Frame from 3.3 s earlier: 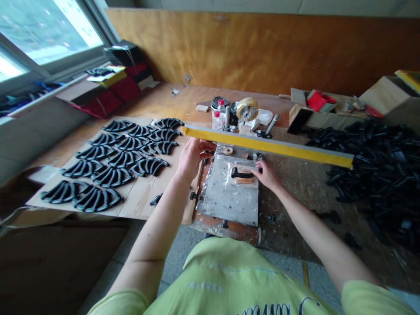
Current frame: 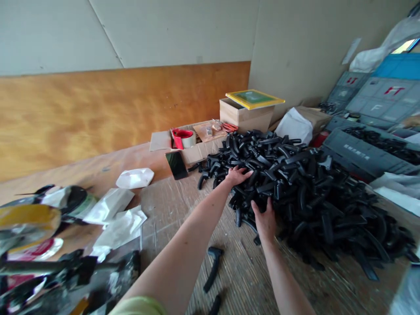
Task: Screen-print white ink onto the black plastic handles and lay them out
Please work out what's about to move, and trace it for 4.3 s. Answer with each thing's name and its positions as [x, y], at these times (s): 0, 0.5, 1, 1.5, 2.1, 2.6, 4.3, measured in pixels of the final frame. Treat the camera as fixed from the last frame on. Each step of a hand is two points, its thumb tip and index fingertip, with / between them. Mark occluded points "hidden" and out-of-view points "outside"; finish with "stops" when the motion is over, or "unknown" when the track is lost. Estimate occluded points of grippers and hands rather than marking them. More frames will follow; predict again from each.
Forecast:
screen printing frame with green mesh: outside outside outside outside outside outside [128, 246]
loose heap of black plastic handles: [253, 192] [233, 237] outside outside stops
right hand: [253, 200]/[268, 196] [240, 237]/[244, 217] [222, 284]/[224, 265] outside outside outside outside

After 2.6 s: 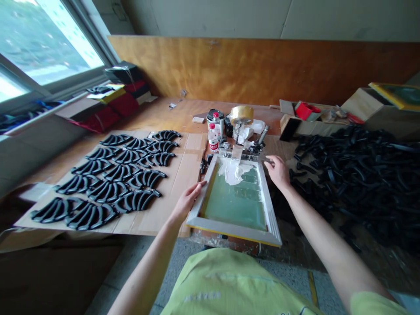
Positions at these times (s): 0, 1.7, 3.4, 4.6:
screen printing frame with green mesh: [235, 194] [246, 157] [238, 189] [233, 196]
black plastic handle: hidden [237, 182] hidden [187, 195]
left hand: [203, 185]/[206, 182] [199, 150]/[206, 151] [197, 176]/[204, 178] [203, 189]/[203, 185]
right hand: [265, 162]/[264, 156] [249, 179]/[248, 173] [263, 173]/[259, 167] [235, 161]/[231, 148]

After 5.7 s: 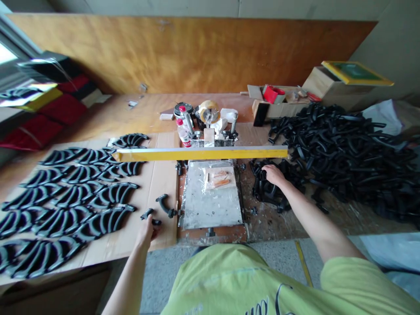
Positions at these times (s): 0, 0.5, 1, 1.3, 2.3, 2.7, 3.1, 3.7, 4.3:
screen printing frame with green mesh: [205, 152] [205, 152] [213, 187] [210, 192] [207, 192] [209, 153] [207, 153] [207, 153] [210, 172]
small wooden squeegee: [209, 137] [209, 137] [209, 137] [205, 152] [203, 141] stops
black plastic handle: [149, 216] [157, 211] stops
black plastic handle: [266, 170] [221, 175] hidden hidden hidden [217, 177] [183, 208] [153, 222] hidden
left hand: [153, 215]/[158, 225] [156, 166]/[164, 169] [163, 185]/[177, 181] [185, 199]/[181, 191] [172, 191]/[178, 186] [167, 161]/[180, 160] [180, 205]/[188, 212] [154, 207]/[155, 216] [150, 169]/[171, 167]
right hand: [269, 172]/[262, 170] [223, 178]/[222, 175] [239, 164]/[235, 169] [215, 156]/[211, 147] [215, 146]/[213, 134] [223, 177]/[223, 171] [221, 187]/[217, 186] [250, 163]/[248, 162] unknown

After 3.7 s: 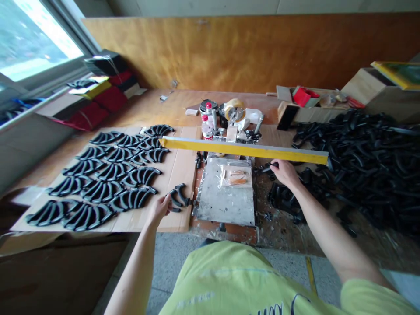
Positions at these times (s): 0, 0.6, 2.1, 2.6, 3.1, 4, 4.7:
screen printing frame with green mesh: [238, 148] [233, 168] [233, 182] [237, 149] [237, 149] [235, 179] [230, 188]
small wooden squeegee: [232, 134] [232, 134] [232, 134] [232, 134] [232, 134] [232, 134] [227, 180]
black plastic handle: [270, 166] hidden hidden [227, 176] [161, 216] [157, 209] [157, 209]
left hand: [174, 193]/[173, 202] [180, 158]/[196, 159] [188, 170]/[197, 169] [219, 182]/[224, 185] [163, 214]/[170, 221] [185, 171]/[198, 170] [201, 195]/[201, 189]

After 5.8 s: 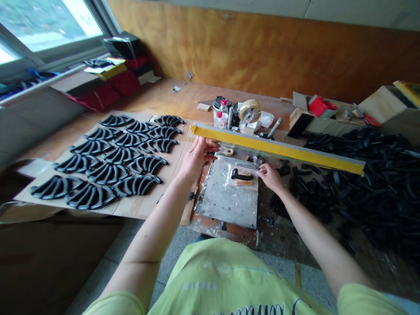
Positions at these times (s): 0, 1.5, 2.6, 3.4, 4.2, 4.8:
screen printing frame with green mesh: [259, 144] hidden [244, 180] [236, 190] [259, 149] [258, 148]
small wooden squeegee: [249, 130] [249, 130] [249, 130] [238, 169] [246, 135] [246, 135]
black plastic handle: hidden hidden hidden hidden [242, 176] [186, 200]

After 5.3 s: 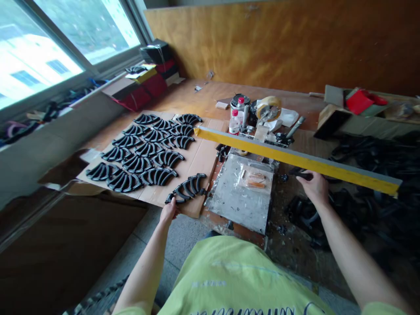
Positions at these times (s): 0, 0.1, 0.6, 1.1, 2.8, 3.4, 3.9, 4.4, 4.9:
screen printing frame with green mesh: [272, 151] [272, 151] [272, 151] [272, 151] [272, 151] [271, 155] [256, 178] [246, 192] [245, 191]
small wooden squeegee: [261, 134] [261, 134] [261, 134] [261, 134] [261, 134] [261, 134] [261, 134] [256, 163] [247, 173]
black plastic handle: [199, 183] [199, 183] [199, 183] [199, 182] [218, 124] stops
black plastic handle: [193, 186] [193, 186] [193, 186] [192, 185] [214, 124] stops
black plastic handle: [188, 188] [188, 188] [188, 188] [186, 188] [210, 124] stops
black plastic handle: [182, 192] [182, 192] [182, 192] [180, 191] [206, 124] stops
black plastic handle: [178, 195] [178, 195] [178, 195] [174, 194] [203, 124] stops
black plastic handle: [172, 199] [172, 198] [172, 197] [171, 199] [199, 125] stops
black plastic handle: [302, 174] [284, 176] [256, 177] [253, 177] hidden hidden hidden hidden hidden
left hand: [176, 196]/[179, 207] [176, 197]/[177, 207] [189, 196]/[186, 193] [188, 197]/[186, 196] [206, 134]/[207, 132] [212, 131]/[225, 134] unknown
right hand: [296, 175]/[298, 175] [282, 178]/[282, 174] [233, 182]/[230, 180] [194, 186]/[199, 186] [209, 132]/[208, 128] [240, 185]/[239, 172] [277, 163]/[277, 151] [256, 165]/[254, 164] [252, 177]/[249, 178]

